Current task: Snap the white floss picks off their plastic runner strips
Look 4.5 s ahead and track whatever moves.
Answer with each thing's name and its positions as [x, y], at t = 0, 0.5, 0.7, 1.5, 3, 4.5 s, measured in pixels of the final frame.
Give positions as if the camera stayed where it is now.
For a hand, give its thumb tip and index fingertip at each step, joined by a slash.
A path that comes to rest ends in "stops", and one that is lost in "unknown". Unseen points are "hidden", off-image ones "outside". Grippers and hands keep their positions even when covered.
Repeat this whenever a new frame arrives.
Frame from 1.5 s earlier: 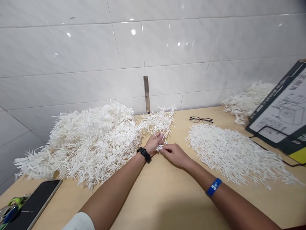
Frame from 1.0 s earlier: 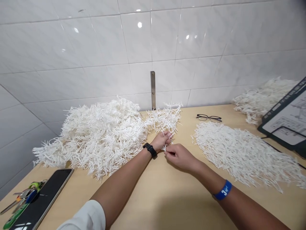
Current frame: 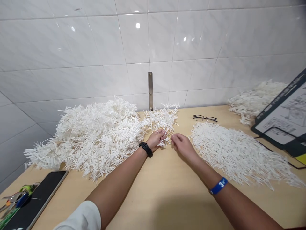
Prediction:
white plastic runner strip with floss picks: [165, 141] [163, 144] [164, 142] [164, 139] [166, 140] [170, 133]
left hand: [168, 131]/[164, 135] [171, 134]/[165, 138] [172, 133]/[165, 137] [168, 131]/[163, 135] [172, 136]/[168, 140] [170, 136]/[173, 138]
right hand: [172, 136]/[172, 140] [164, 146]/[168, 152] [164, 148]/[171, 154] [201, 126]/[190, 129] [165, 147]/[170, 154] [168, 148]/[169, 152]

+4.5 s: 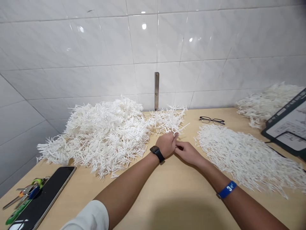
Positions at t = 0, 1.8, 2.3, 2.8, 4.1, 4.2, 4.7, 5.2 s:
white plastic runner strip with floss picks: [176, 134] hidden [172, 140] [172, 140] [172, 140] stops
right hand: [175, 149]/[175, 153] [174, 154]/[185, 158] [214, 133]/[207, 132] [219, 131]/[221, 127] [180, 141]/[173, 141] [181, 141]/[173, 140] [187, 136]/[174, 135] [198, 139]/[178, 127]

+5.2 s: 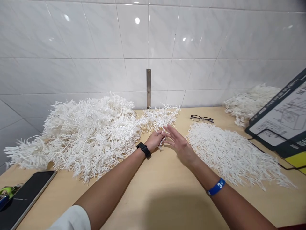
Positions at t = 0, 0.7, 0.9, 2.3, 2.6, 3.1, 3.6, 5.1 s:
white plastic runner strip with floss picks: [162, 141] [163, 140] [162, 140] [166, 138] [164, 141] [161, 136] [159, 135] [169, 137]
left hand: [168, 134]/[167, 137] [168, 132]/[165, 137] [167, 133]/[165, 137] [171, 135]/[173, 139] [168, 132]/[170, 137] [159, 125]/[162, 131] [158, 125]/[163, 131] [170, 134]/[168, 138]
right hand: [187, 138]/[169, 125] [197, 125]/[174, 121] [197, 125]/[173, 123] [163, 144]/[165, 151] [164, 145]/[167, 153] [165, 142]/[172, 150] [161, 163]/[157, 168] [171, 136]/[174, 144]

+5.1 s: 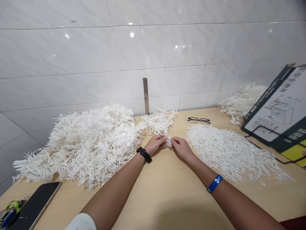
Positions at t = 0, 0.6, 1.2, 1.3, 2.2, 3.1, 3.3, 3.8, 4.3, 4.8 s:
white plastic runner strip with floss picks: [168, 140] [166, 142] [167, 141] [167, 140] [166, 140] [166, 143] [167, 143] [166, 143] [163, 144] [163, 144]
right hand: [170, 139]/[173, 147] [173, 139]/[174, 143] [167, 143]/[165, 138] [167, 144]/[166, 139] [168, 143]/[169, 142] [170, 141]/[170, 146] [170, 137]/[173, 146] [166, 142]/[170, 149] [165, 145]/[170, 152] [166, 147]/[170, 155]

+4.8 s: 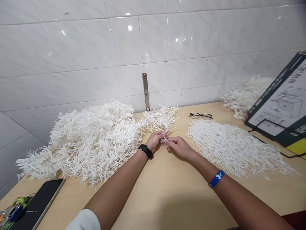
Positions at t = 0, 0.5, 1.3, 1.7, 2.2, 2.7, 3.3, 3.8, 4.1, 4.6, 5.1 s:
right hand: [168, 143]/[171, 151] [195, 129]/[190, 127] [167, 139]/[171, 146] [167, 141]/[171, 150] [168, 143]/[173, 153] [197, 128]/[192, 124] [168, 138]/[171, 146] [170, 141]/[173, 147] [171, 141]/[174, 147] [181, 132]/[183, 139] [170, 136]/[172, 140]

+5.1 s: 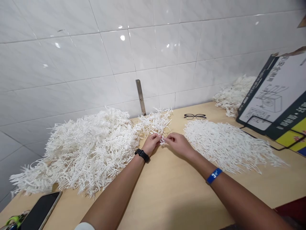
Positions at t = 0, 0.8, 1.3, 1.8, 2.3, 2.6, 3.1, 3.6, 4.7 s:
right hand: [166, 139]/[168, 143] [163, 143]/[165, 148] [165, 144]/[167, 149] [165, 145]/[168, 152] [186, 130]/[182, 128] [166, 140]/[168, 141] [164, 143]/[166, 150] [164, 144]/[166, 151] [203, 137]/[195, 136]

